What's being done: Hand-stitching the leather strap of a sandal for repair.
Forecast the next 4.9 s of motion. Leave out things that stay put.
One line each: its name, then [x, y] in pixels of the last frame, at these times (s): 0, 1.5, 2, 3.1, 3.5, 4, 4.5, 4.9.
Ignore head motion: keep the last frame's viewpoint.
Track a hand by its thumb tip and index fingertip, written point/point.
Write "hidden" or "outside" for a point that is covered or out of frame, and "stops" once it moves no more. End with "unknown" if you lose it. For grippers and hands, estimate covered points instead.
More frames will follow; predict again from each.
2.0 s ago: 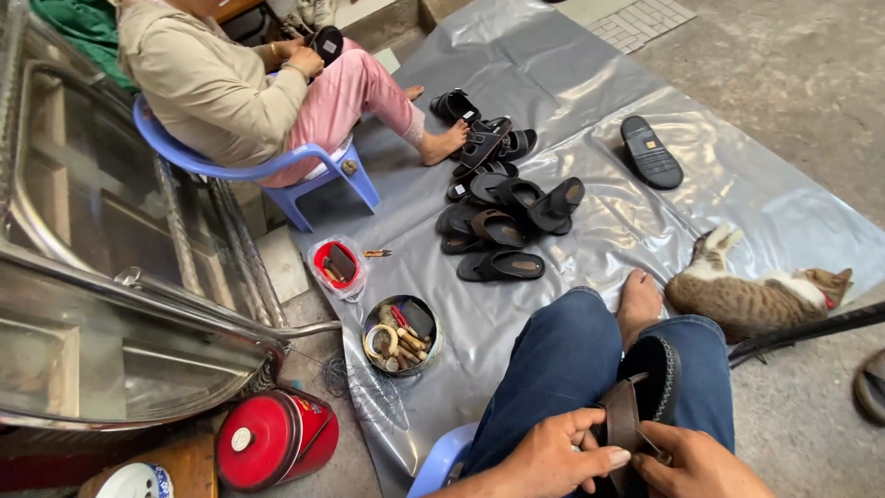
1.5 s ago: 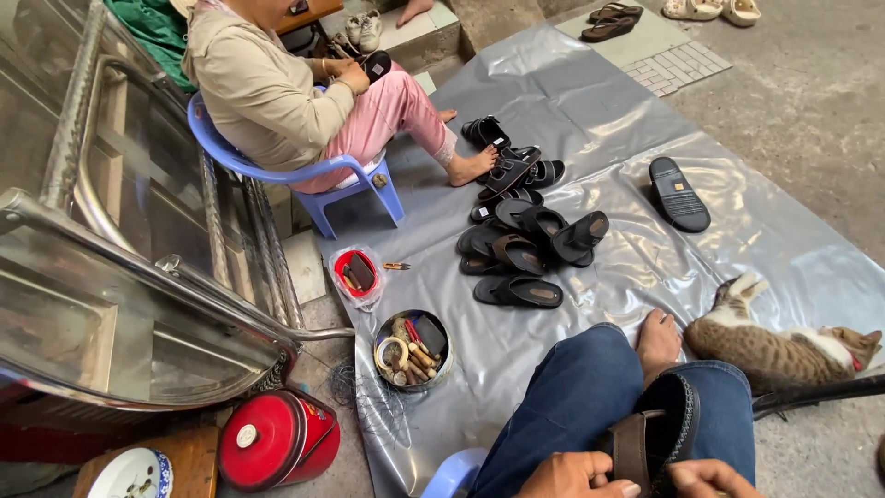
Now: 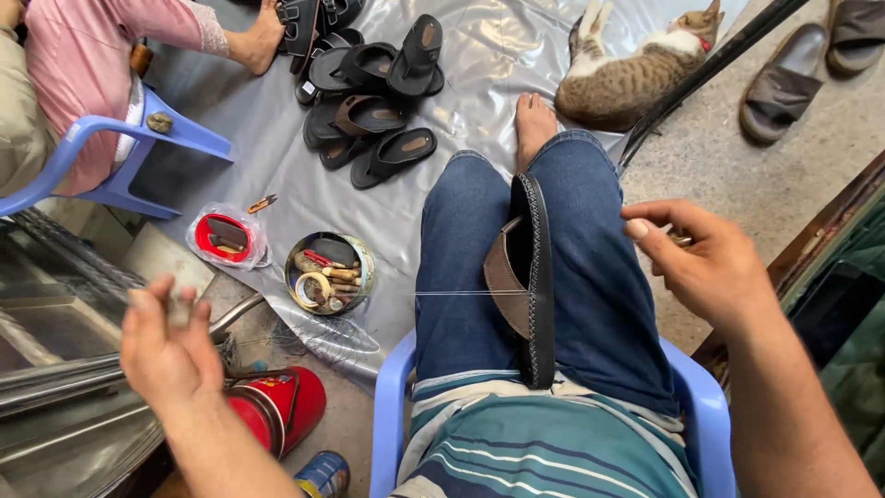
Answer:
wooden-handled stitching awl: [678, 239] [571, 300] [574, 301] hidden hidden hidden [554, 291] [551, 286]
left hand: [164, 304]/[179, 312] [540, 322]/[538, 307] [540, 321]/[538, 305] [549, 312]/[548, 301] [544, 308]/[543, 297] [535, 309]/[537, 296] [520, 315]/[515, 315] [525, 281]/[535, 271]
right hand: [628, 232]/[620, 224] [590, 318]/[564, 298] [594, 316]/[565, 296] [591, 310]/[568, 294] [583, 303]/[565, 291] [566, 297]/[557, 286] [567, 307]/[555, 293] [568, 304]/[554, 289]

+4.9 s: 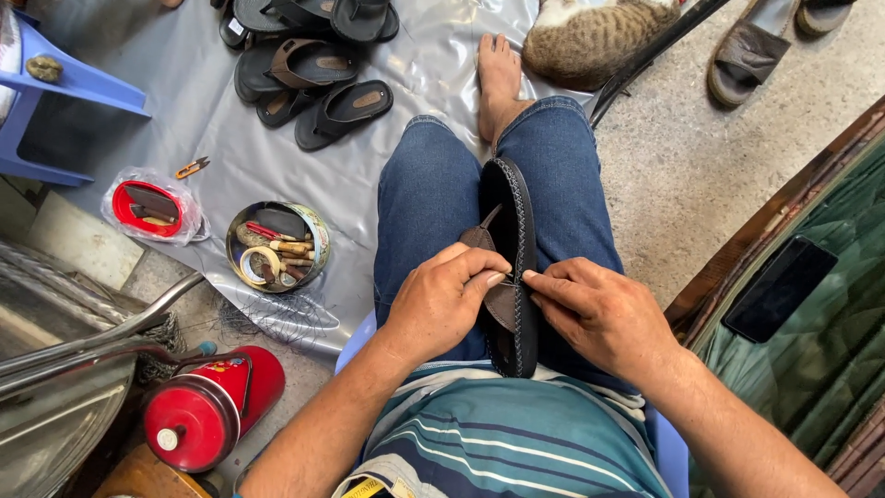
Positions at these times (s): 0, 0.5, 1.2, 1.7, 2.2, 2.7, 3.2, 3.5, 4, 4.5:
wooden-handled stitching awl: [523, 278] [540, 285] [566, 296] [538, 292] [694, 288] [567, 288] [584, 281] [579, 283] [580, 284] [575, 309]
thin white stitching thread: hidden hidden [476, 291] [496, 286] [498, 278] [495, 287] [524, 283] [520, 286] [523, 280] [501, 260]
left hand: [496, 275]/[506, 263] [503, 281]/[530, 264] [466, 304]/[469, 265] [493, 325]/[491, 280] [459, 281]/[479, 273] [456, 318]/[465, 311] [473, 355]/[477, 361] [480, 298]/[494, 294] [491, 280]/[506, 268] [513, 318]/[516, 282]
right hand: [541, 298]/[526, 282] [577, 315]/[542, 279] [529, 304]/[533, 305] [510, 297]/[501, 290] [710, 213]/[711, 232] [544, 289]/[534, 270] [548, 278]/[550, 274] [547, 284]/[546, 277] [544, 280]/[541, 276] [529, 325]/[543, 324]

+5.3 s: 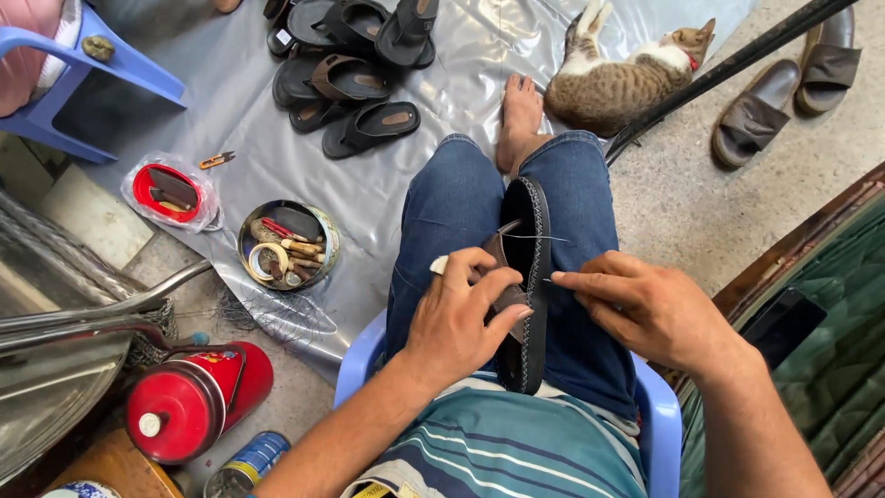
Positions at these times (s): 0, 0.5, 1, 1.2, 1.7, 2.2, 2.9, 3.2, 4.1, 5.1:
wooden-handled stitching awl: [564, 284] hidden hidden hidden hidden hidden [542, 280] [558, 283] [600, 289] [602, 287]
thin white stitching thread: [519, 237] [519, 237] [519, 237] [519, 237] [519, 237] [519, 237] [510, 232] [520, 219] [521, 284] [527, 284]
left hand: [523, 311]/[513, 276] [523, 300]/[523, 289] [527, 297]/[533, 288] [532, 298]/[541, 291] [525, 294]/[534, 287] [509, 294]/[512, 293] [510, 280]/[513, 251] [524, 284]/[544, 264] [511, 298]/[513, 275] [508, 306]/[511, 283]
right hand: [590, 303]/[553, 276] [578, 306]/[542, 283] [580, 306]/[551, 287] [579, 303]/[555, 285] [567, 293]/[546, 279] [558, 297]/[542, 282] [558, 300]/[544, 281] [568, 313]/[540, 283] [568, 282]/[571, 294] [567, 293]/[572, 314]

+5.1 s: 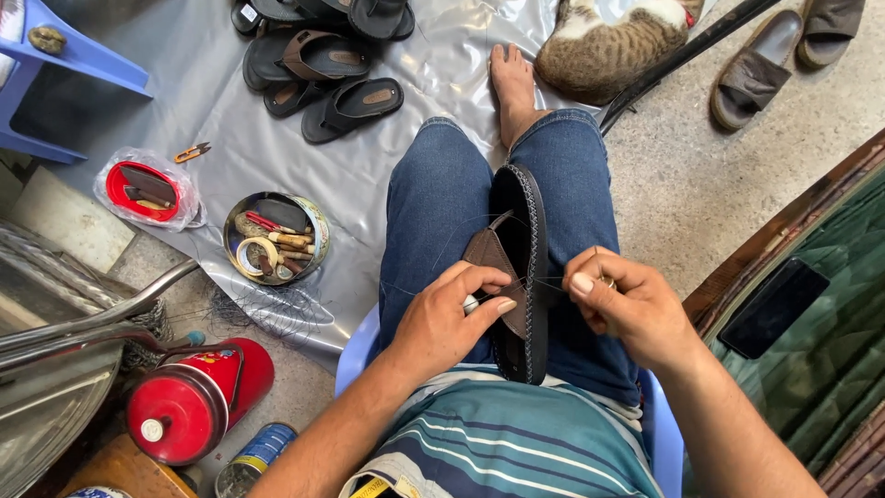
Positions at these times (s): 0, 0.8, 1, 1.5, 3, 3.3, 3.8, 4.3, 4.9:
wooden-handled stitching awl: [604, 282] [821, 237] [708, 254] [589, 285] [636, 245] [586, 276] [556, 273] [555, 275] hidden
thin white stitching thread: [526, 282] [529, 279] [526, 278] [539, 279] [452, 258] [477, 268] hidden hidden hidden
left hand: [506, 305]/[509, 279] [478, 285]/[484, 286] [472, 303]/[476, 304] [481, 337]/[492, 346] [297, 227]/[315, 224] [333, 240]/[317, 212] [525, 292]/[524, 281] [522, 288]/[529, 278] [528, 287]/[533, 275]
right hand: [568, 290]/[573, 311] [864, 165]/[869, 167] [685, 233]/[684, 203] [558, 280]/[559, 278] [629, 260]/[601, 230] [598, 290]/[569, 257] [574, 289]/[547, 271] stops

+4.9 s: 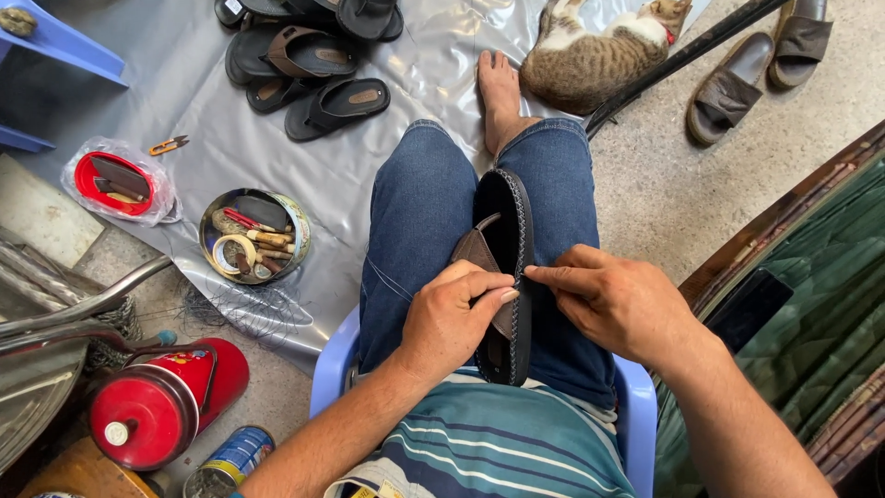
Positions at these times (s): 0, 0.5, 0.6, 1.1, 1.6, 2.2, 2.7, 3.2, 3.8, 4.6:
wooden-handled stitching awl: hidden hidden hidden [524, 272] [526, 274] [525, 273] [615, 281] [562, 285] [598, 284] [545, 298]
thin white stitching thread: hidden hidden hidden hidden hidden hidden [509, 271] [535, 272] [531, 280] [476, 296]
left hand: [509, 291]/[514, 279] [515, 288]/[520, 276] [511, 287]/[517, 276] [509, 287]/[514, 279] [488, 320]/[485, 319] [499, 283]/[500, 261] [504, 278]/[507, 265] [511, 306]/[506, 266] [502, 289]/[495, 263] [465, 324]/[459, 289]
right hand: [560, 296]/[533, 277] [553, 285]/[529, 269] [549, 285]/[527, 268] [537, 282]/[528, 271] [544, 290]/[530, 279] [539, 289]/[530, 276] [584, 294]/[573, 251] [534, 294]/[545, 299] [554, 308]/[555, 269] [514, 297]/[501, 294]

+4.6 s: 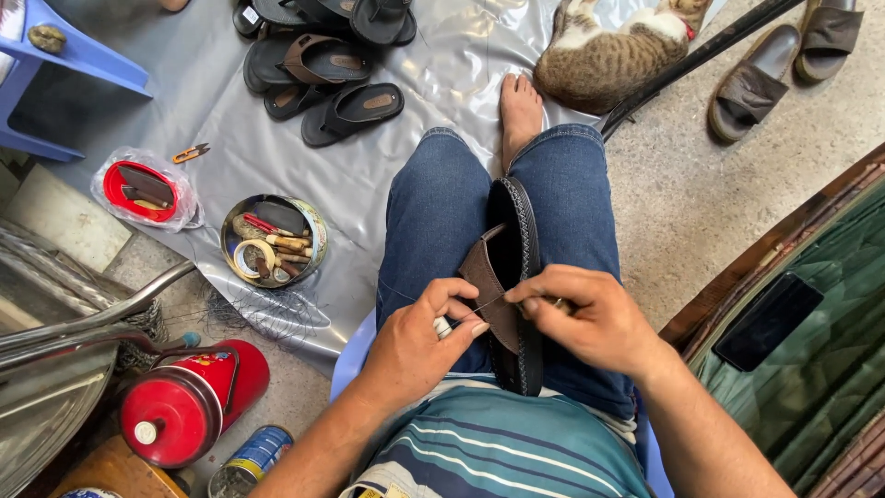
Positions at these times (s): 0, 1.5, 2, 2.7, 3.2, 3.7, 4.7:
wooden-handled stitching awl: [559, 304] [586, 297] [591, 293] [627, 245] [556, 240] [531, 237] [553, 291]
thin white stitching thread: [489, 302] [525, 291] [538, 282] [458, 279] hidden hidden hidden
left hand: [479, 329]/[473, 294] [512, 310]/[512, 286] [514, 276]/[523, 262] [188, 252]/[184, 251] [495, 313]/[491, 287] [507, 318]/[495, 295] [525, 301]/[525, 291]
right hand: [527, 303]/[515, 300] [555, 292]/[554, 289] [556, 283]/[555, 283] [630, 245]/[607, 226] [527, 243]/[540, 192] [504, 242]/[519, 186] [574, 304]/[545, 287]

